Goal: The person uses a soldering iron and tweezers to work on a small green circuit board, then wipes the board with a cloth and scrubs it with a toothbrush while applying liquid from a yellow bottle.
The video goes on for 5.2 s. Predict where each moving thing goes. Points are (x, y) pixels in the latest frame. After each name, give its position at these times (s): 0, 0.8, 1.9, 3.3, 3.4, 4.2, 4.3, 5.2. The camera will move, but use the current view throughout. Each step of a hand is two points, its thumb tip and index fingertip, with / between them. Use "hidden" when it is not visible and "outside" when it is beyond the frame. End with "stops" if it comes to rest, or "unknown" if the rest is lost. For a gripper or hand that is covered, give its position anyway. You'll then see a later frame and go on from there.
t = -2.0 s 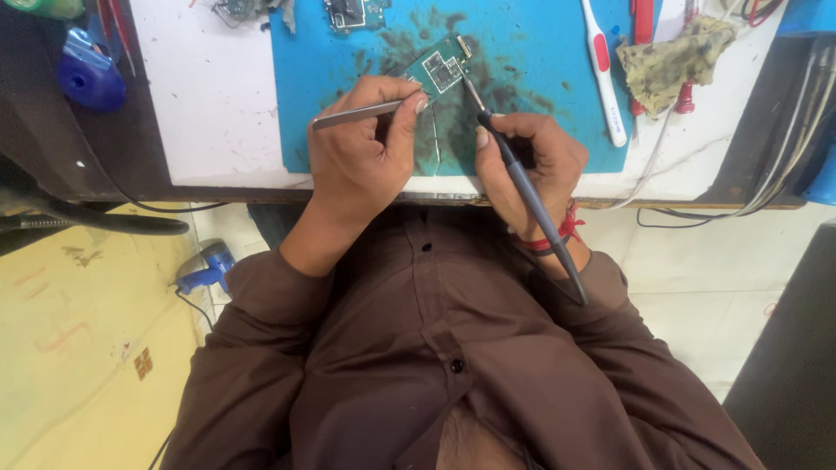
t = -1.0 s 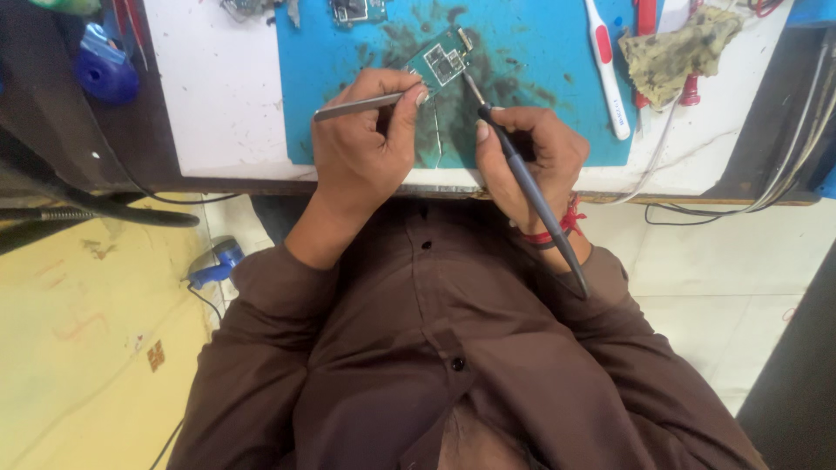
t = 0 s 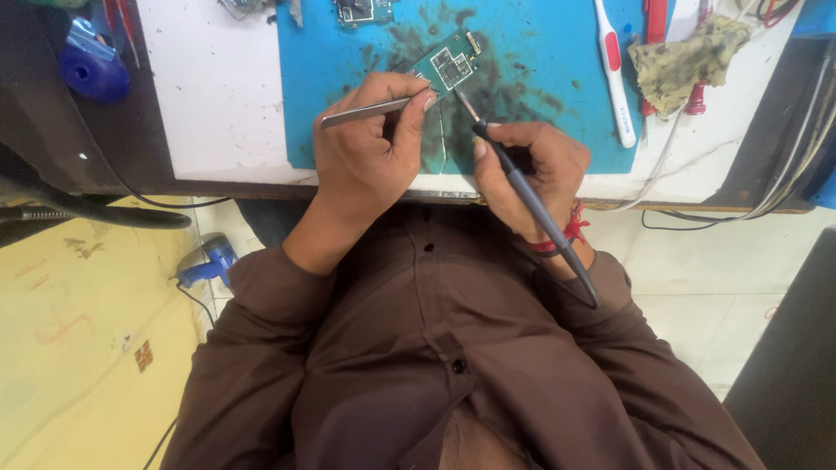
soldering iron: (524, 191) (539, 200) (498, 199) (494, 197) (493, 197) (497, 198) (493, 199) (492, 193)
metal tweezers: (376, 110) (344, 122) (366, 134) stops
left hand: (432, 92)/(420, 89) (405, 94)/(394, 75) (412, 110)/(403, 104) stops
right hand: (480, 139)/(496, 128) (504, 141)/(519, 138) (456, 153)/(473, 148) (453, 150)/(470, 142) (452, 155)/(468, 146) (455, 151)/(472, 144) (454, 157)/(468, 148) (450, 147)/(467, 138)

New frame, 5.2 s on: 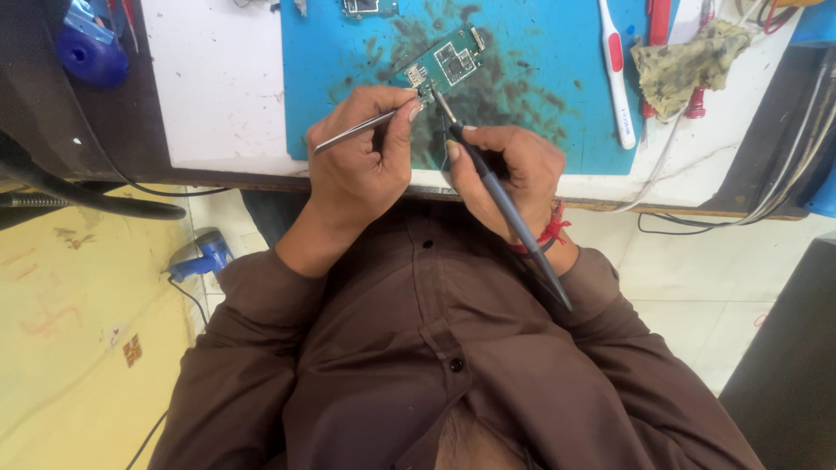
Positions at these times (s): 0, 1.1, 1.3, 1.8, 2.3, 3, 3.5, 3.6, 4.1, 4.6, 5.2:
soldering iron: (495, 191) (493, 185) (495, 188) (497, 187) (513, 183) (517, 182) (516, 177) (512, 179) (518, 185) (502, 190) (501, 186)
metal tweezers: (366, 124) (367, 125) (369, 124) (369, 122) (365, 120) (364, 101) (365, 96) (365, 101) (351, 100) stops
left hand: (416, 102)/(407, 98) (414, 102)/(405, 96) (413, 101)/(407, 97) (418, 100)/(409, 94) (413, 101)/(404, 95) (411, 84)/(404, 80) stops
right hand: (454, 144)/(472, 134) (453, 141)/(472, 129) (452, 142)/(471, 127) (455, 141)/(472, 127) (468, 139)/(483, 121) (461, 130)/(472, 121) (460, 125)/(473, 117) (459, 128)/(470, 118) (467, 130)/(478, 123) (454, 137)/(466, 131) (454, 136)/(466, 130)

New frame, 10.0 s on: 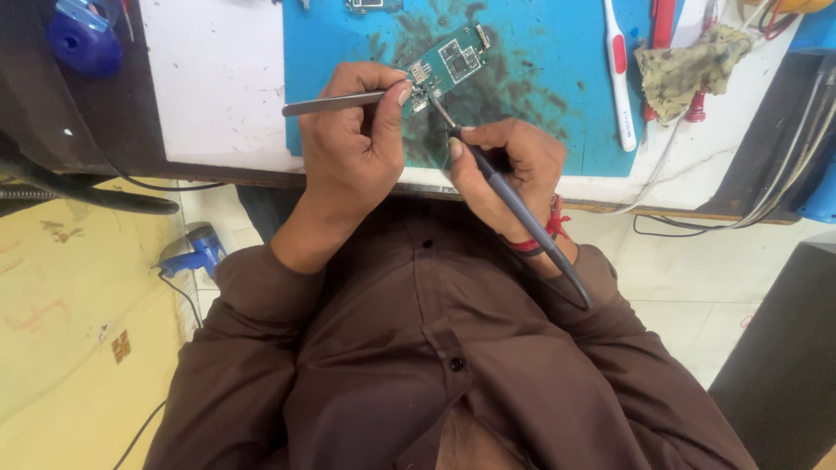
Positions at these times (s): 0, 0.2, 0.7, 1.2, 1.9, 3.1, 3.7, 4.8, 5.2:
soldering iron: (504, 192) (503, 191) (509, 186) (485, 162) (520, 189) (510, 192) (517, 189) stops
metal tweezers: (349, 101) (350, 100) (351, 97) (345, 100) (368, 99) (372, 109) (374, 109) (373, 103) (374, 101)
left hand: (405, 84)/(399, 82) (406, 80)/(401, 82) (404, 84)/(398, 85) (380, 91)/(391, 82) (421, 86)/(416, 78) stops
right hand: (456, 142)/(471, 132) (456, 141)/(471, 135) (461, 136)/(473, 129) (472, 122)/(464, 78) (472, 136)/(487, 129) (468, 142)/(485, 138) (474, 132)/(486, 127) stops

